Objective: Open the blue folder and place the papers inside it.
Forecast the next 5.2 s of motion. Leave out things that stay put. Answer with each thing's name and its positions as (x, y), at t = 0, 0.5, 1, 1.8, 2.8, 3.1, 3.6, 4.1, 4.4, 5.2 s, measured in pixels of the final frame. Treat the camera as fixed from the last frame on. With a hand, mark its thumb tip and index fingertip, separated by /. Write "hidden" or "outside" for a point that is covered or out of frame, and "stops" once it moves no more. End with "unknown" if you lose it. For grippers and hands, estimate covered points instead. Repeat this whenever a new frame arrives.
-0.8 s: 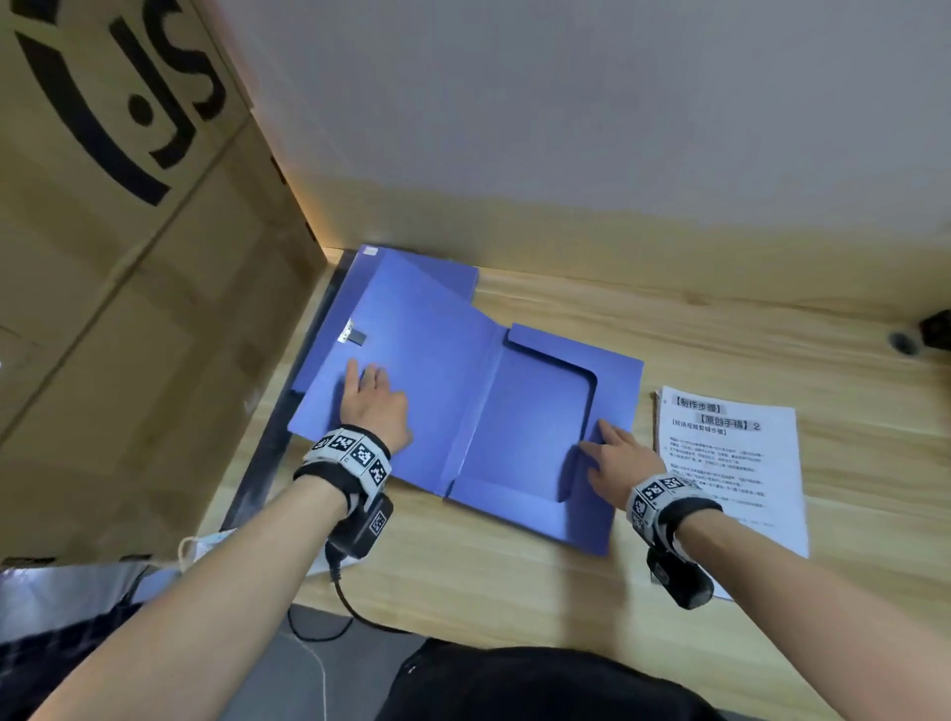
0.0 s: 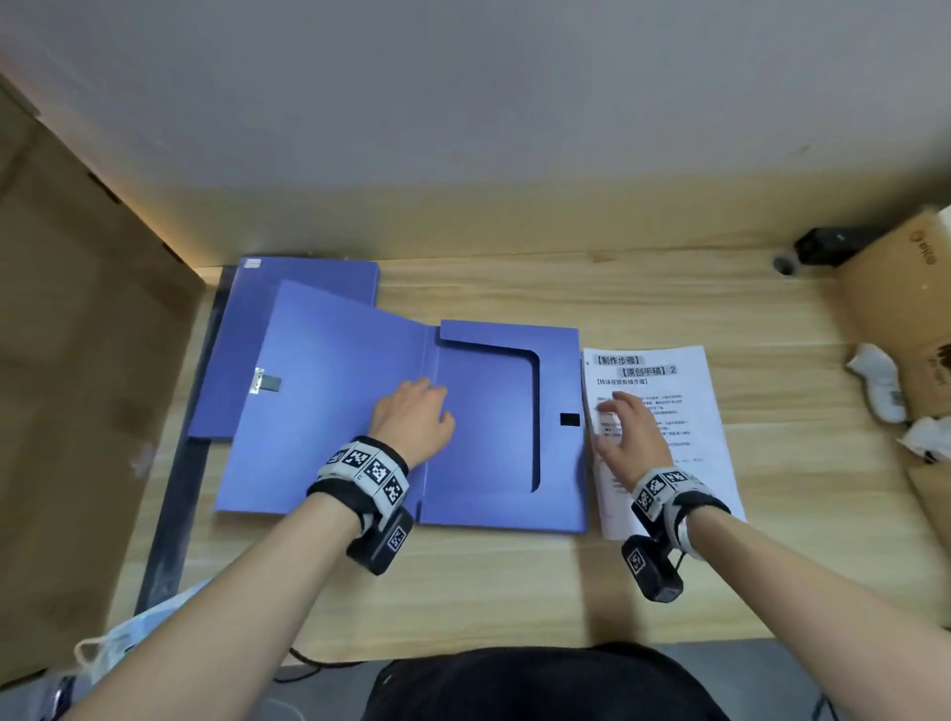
blue box folder: (421, 416) (404, 419) (404, 419) (404, 419) (380, 413) (402, 421) (403, 418) (423, 432) (424, 429) (435, 429)
stack of printed papers: (661, 434) (668, 438) (678, 436) (526, 365) (433, 415) (474, 411) (478, 411) (506, 417) stops
left hand: (443, 411)/(438, 397) (619, 485)/(626, 457) (638, 478)/(632, 482) (469, 418)/(469, 410) (376, 440)/(374, 447) (431, 447)/(429, 446) (422, 426)/(415, 410) (479, 443)/(470, 426) (468, 432)/(436, 419) (274, 440)/(260, 424)
right hand: (599, 438)/(600, 413) (684, 448)/(716, 438) (700, 436)/(706, 422) (560, 384)/(565, 368) (540, 420)/(539, 374) (533, 423)/(524, 400) (535, 439)/(539, 420) (534, 426)/(541, 384) (532, 430)/(538, 384) (473, 461)/(447, 434)

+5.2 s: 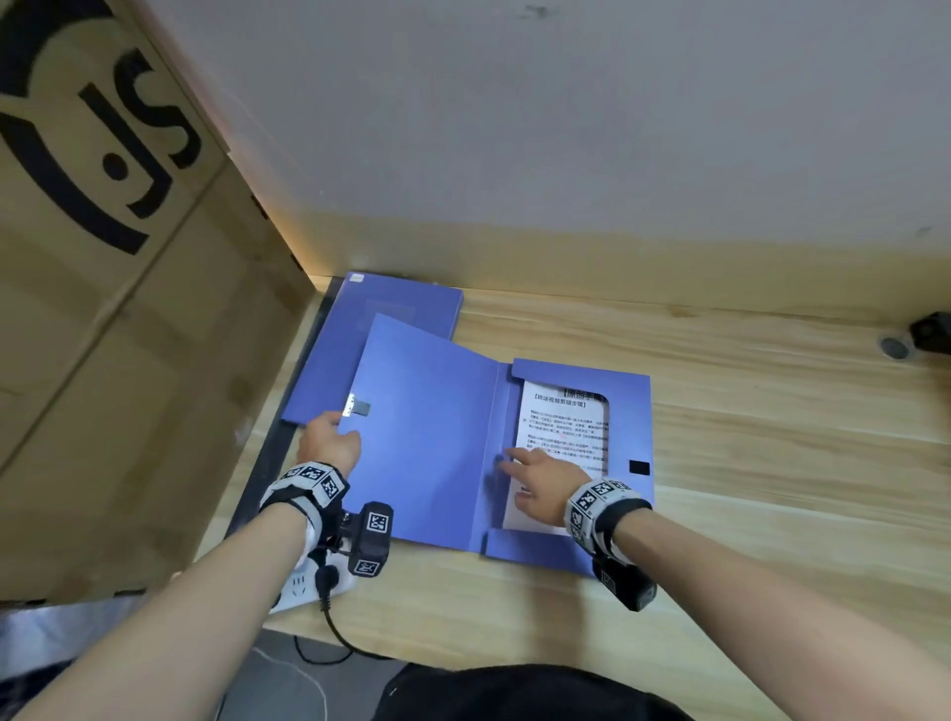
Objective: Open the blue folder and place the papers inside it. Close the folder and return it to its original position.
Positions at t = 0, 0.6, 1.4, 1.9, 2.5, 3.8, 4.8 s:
blue box folder: (490, 453) (491, 441) (586, 449) (585, 467) (587, 468) (394, 350) (381, 354)
left hand: (350, 436)/(340, 419) (367, 415)/(367, 403) (587, 447)/(586, 440) (539, 479)/(515, 447) (536, 478)/(512, 444) (334, 342)/(343, 329) (323, 347)/(331, 332)
right hand: (522, 492)/(501, 461) (528, 496)/(501, 479) (645, 403)/(642, 433) (649, 463)/(667, 474) (650, 466)/(672, 468) (449, 368)/(449, 353) (437, 375)/(447, 345)

